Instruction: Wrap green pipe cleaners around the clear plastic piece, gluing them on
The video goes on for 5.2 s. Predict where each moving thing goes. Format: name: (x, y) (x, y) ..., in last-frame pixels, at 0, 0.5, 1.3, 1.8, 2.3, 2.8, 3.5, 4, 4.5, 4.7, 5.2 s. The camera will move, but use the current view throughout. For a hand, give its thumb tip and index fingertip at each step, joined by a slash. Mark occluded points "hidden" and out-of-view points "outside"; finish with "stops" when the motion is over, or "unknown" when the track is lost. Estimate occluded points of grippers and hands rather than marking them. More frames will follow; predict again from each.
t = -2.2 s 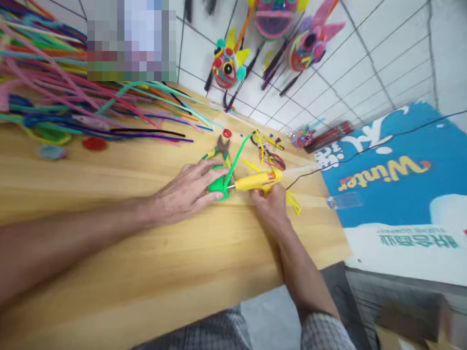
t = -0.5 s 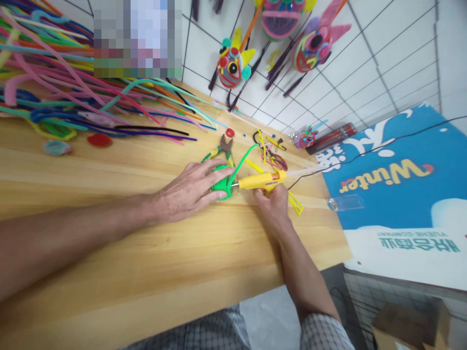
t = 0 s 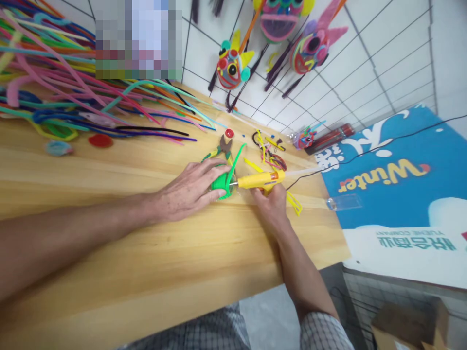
yellow hot glue gun: (263, 180) (271, 173) (311, 184) (314, 187) stops
left hand: (223, 191)/(232, 172) (224, 191)/(231, 169) (222, 190)/(230, 168) (220, 192)/(229, 168) (223, 195)/(227, 171) (220, 181)/(220, 165) (219, 183)/(220, 166) (218, 185)/(219, 166) (218, 186)/(220, 167) (217, 186)/(221, 168) (216, 188)/(221, 170)
right hand: (252, 185)/(257, 191) (257, 178)/(260, 180) (305, 187)/(313, 189) (234, 182)/(233, 161) (231, 183)/(232, 167) (219, 193)/(227, 170) (217, 195)/(226, 172) stops

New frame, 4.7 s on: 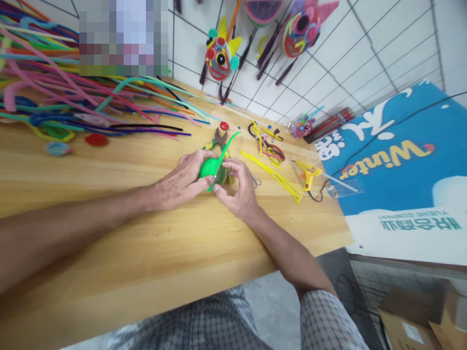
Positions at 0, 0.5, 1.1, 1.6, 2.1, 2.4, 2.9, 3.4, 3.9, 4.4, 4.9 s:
right hand: (213, 186)/(221, 166) (213, 185)/(222, 167) (214, 185)/(222, 167) (213, 183)/(218, 161) (214, 184)/(217, 161) (215, 184)/(217, 159) (214, 185)/(216, 156) stops

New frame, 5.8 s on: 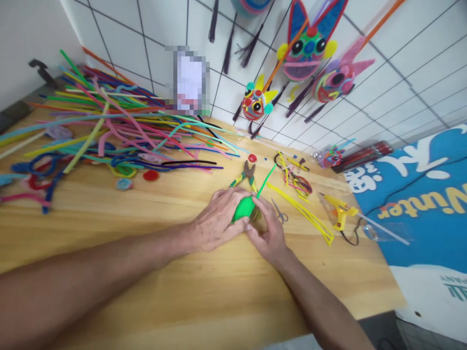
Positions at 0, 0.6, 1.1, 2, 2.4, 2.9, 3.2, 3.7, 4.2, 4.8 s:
yellow hot glue gun: (341, 211) (341, 211) (341, 211) (341, 211) (341, 211) (341, 211) (341, 211) (345, 211) (305, 197) (290, 208)
left hand: (244, 218)/(253, 198) (244, 219)/(253, 198) (245, 219)/(253, 200) (244, 218)/(253, 199) (245, 218)/(251, 199) (246, 219)/(251, 196) (243, 218)/(249, 194) (242, 219)/(250, 195) (243, 216)/(249, 189) (244, 216)/(253, 195)
right hand: (246, 223)/(253, 198) (246, 221)/(253, 197) (246, 222)/(253, 196) (247, 221)/(253, 196) (244, 222)/(252, 195) (248, 218)/(259, 189) (289, 225)/(291, 208) (335, 213)/(340, 214) (288, 206)/(298, 206) (277, 213)/(285, 216)

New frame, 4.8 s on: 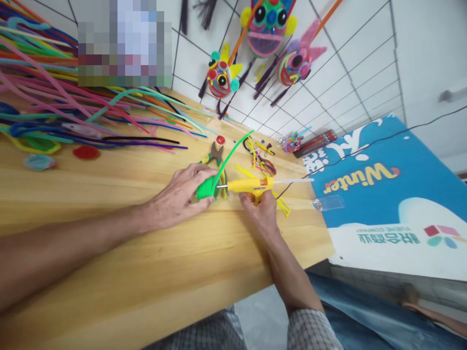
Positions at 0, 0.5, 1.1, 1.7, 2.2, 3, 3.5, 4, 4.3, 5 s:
yellow hot glue gun: (253, 186) (251, 186) (249, 187) (249, 187) (249, 187) (249, 188) (298, 170) (297, 180) (296, 189) (296, 189)
right hand: (242, 191)/(249, 194) (241, 191)/(247, 194) (241, 194)/(245, 195) (242, 193)/(246, 198) (243, 194)/(247, 200) (242, 195)/(247, 201) (288, 177)/(290, 179) unknown

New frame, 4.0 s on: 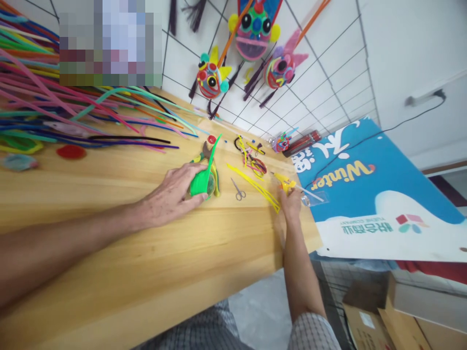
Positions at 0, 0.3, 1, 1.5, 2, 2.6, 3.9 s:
left hand: (204, 193)/(207, 170) (206, 194)/(209, 172) stops

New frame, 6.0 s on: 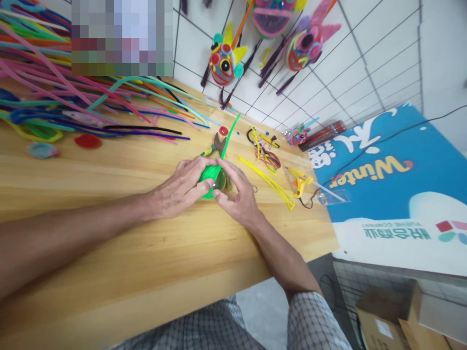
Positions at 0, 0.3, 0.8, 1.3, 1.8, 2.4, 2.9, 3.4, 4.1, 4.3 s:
left hand: (212, 180)/(218, 167) (214, 180)/(217, 168) (214, 183)/(218, 169) (212, 185)/(219, 173) (213, 186)/(222, 174) (214, 185)/(224, 181) (214, 183)/(224, 178) (212, 180)/(222, 175) (213, 180)/(219, 171) (213, 180)/(219, 173)
right hand: (213, 191)/(213, 159) (223, 180)/(219, 158) (229, 175)/(224, 155) (227, 173)/(226, 174) (228, 176)/(225, 179) (228, 175)/(224, 176) (231, 175)/(222, 175) (219, 187)/(219, 172) (214, 189)/(218, 170) (215, 189)/(217, 169)

